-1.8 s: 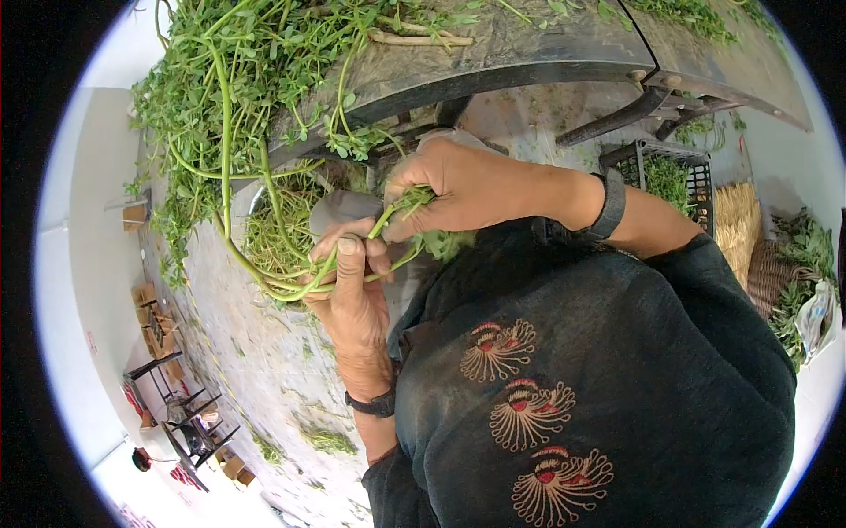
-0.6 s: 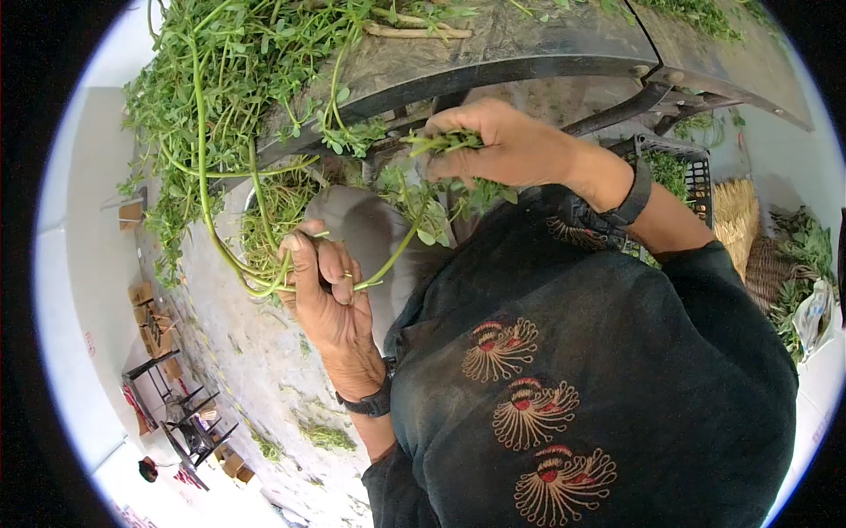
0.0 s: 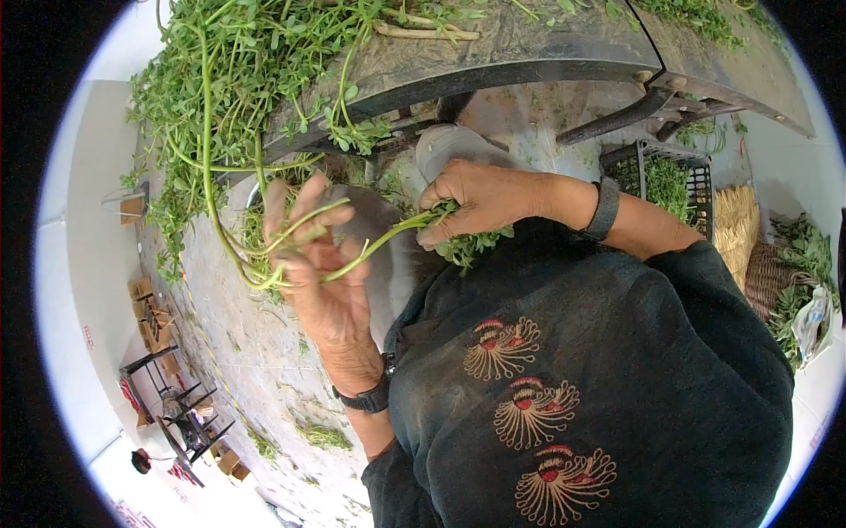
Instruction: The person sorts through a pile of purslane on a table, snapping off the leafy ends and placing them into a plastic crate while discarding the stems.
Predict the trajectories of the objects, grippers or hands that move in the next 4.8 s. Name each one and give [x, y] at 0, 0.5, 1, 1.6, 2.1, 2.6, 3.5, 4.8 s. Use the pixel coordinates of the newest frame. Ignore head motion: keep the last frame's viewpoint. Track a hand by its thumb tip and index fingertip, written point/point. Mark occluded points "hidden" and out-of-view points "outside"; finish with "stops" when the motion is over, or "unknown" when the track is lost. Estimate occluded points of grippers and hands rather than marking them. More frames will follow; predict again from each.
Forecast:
bunch of leafy purslane tips: [460, 235] [465, 232] [474, 173] [552, 308] [484, 285] [672, 171] hidden hidden
long green purslane stem: [238, 261] [218, 271] [205, 270] [192, 288] [263, 241] [256, 221] [229, 255] [254, 262]
left hand: [278, 233]/[304, 190] [262, 242]/[314, 259] [270, 251]/[320, 278] [256, 263]/[280, 265] [410, 230]/[420, 226] [346, 214]/[358, 214] [324, 232]/[338, 233] [280, 278]/[295, 270]
right hand: [429, 249]/[433, 231] [436, 248]/[439, 230] [440, 163]/[439, 162] [524, 323]/[534, 314] [449, 285]/[463, 268] [658, 164]/[659, 153] [430, 160]/[429, 137] [455, 23]/[491, 21]

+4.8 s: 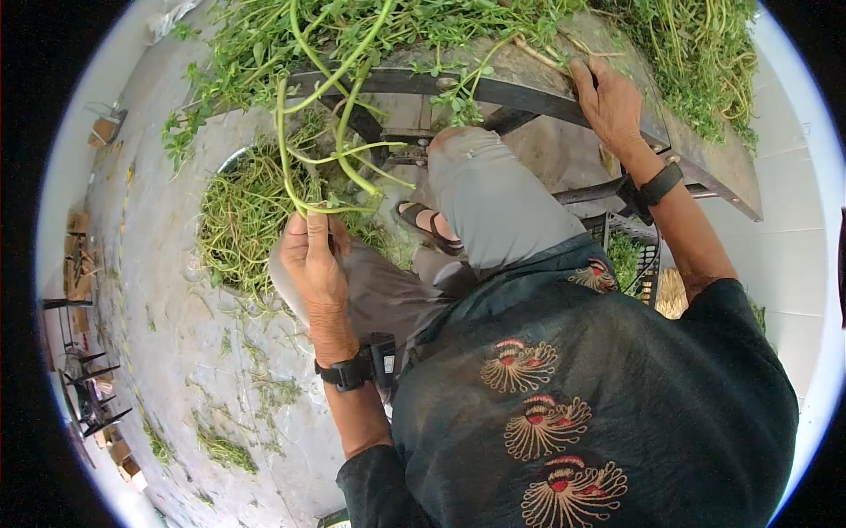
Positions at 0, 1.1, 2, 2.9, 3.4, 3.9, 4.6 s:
long green purslane stem: [288, 178] [287, 167] [307, 158] [384, 1] [476, 56] [422, 80] [426, 92]
left hand: [312, 208]/[331, 208] [297, 209]/[322, 206] [327, 210]/[341, 200] [385, 51]/[365, 30] [429, 149]/[430, 141] [418, 138]/[417, 122] [424, 131]/[424, 120]
right hand: [574, 66]/[589, 77] [574, 62]/[585, 67] [575, 62]/[587, 65] [463, 8]/outside outside [455, 5]/[424, 21] [436, 117]/[445, 117]

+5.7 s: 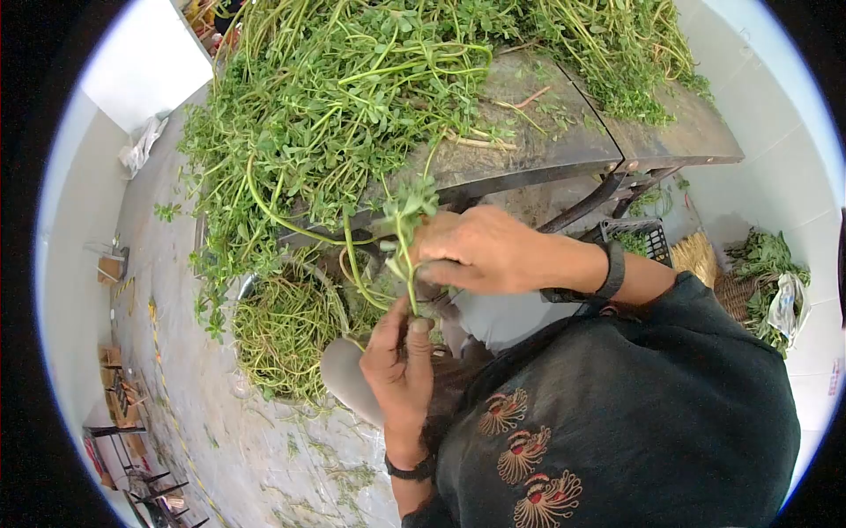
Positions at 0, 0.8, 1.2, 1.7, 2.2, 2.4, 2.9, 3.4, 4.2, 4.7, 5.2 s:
long green purslane stem: [411, 288] [418, 258] [445, 282] [426, 286] [470, 293] [478, 299] [327, 391] [180, 374] hidden hidden hidden
thick branched purslane stem: [353, 261] [353, 261] [353, 261] [353, 261] [353, 261] [353, 261] [353, 261] [353, 261] [339, 310] [335, 322] [344, 355]
small handful of leafy purslane tips: hidden [542, 326] [469, 261] [514, 219] [485, 240] [513, 260] [532, 147] [504, 210] [491, 201] [402, 202] [379, 193]
left hand: [418, 318]/[409, 298] [417, 276]/[407, 268] [448, 291]/[440, 282] [420, 300]/[417, 291] [475, 305]/[469, 288] [473, 313]/[471, 291] [308, 397]/[315, 390] [162, 376]/[158, 367] [335, 298]/[341, 303] [339, 368]/[346, 370] [361, 421]/[362, 419]
right hand: [428, 276]/[437, 259] [511, 309]/[511, 299] [467, 278]/[462, 257] [498, 262]/[496, 238] [490, 257]/[488, 243] [495, 248]/[496, 250] [538, 120]/[510, 127] [470, 158]/[484, 201] [461, 189]/[447, 207] [386, 225]/[362, 194] [368, 210]/[332, 179]

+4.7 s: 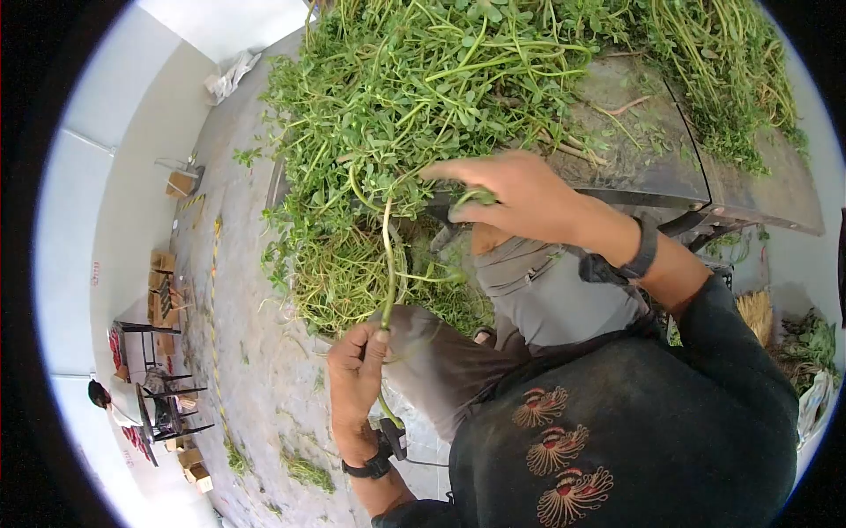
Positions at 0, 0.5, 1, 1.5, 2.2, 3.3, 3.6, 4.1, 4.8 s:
thick branched purslane stem: [390, 290] [391, 320] [394, 365] [352, 393] hidden hidden hidden hidden hidden
small handful of leafy purslane tips: [478, 198] [457, 183] [460, 153] [461, 126] [476, 142] [516, 184] [512, 187] [514, 171] [581, 160]
left hand: [382, 334]/[388, 337] [387, 385]/[389, 382] [388, 415]/[388, 412] [360, 425]/[359, 421] [410, 289]/[372, 264] [277, 298]/[240, 306] [414, 236]/[400, 222] [440, 220]/[457, 222] [487, 209]/[485, 203]
right hand: [457, 217]/[440, 180] [443, 196]/[413, 160] [452, 135]/[434, 111] [440, 134]/[436, 106] [449, 149]/[435, 126] [481, 182]/[474, 167] [490, 182]/[485, 169] [506, 155]/[494, 165] [567, 110]/[560, 143]

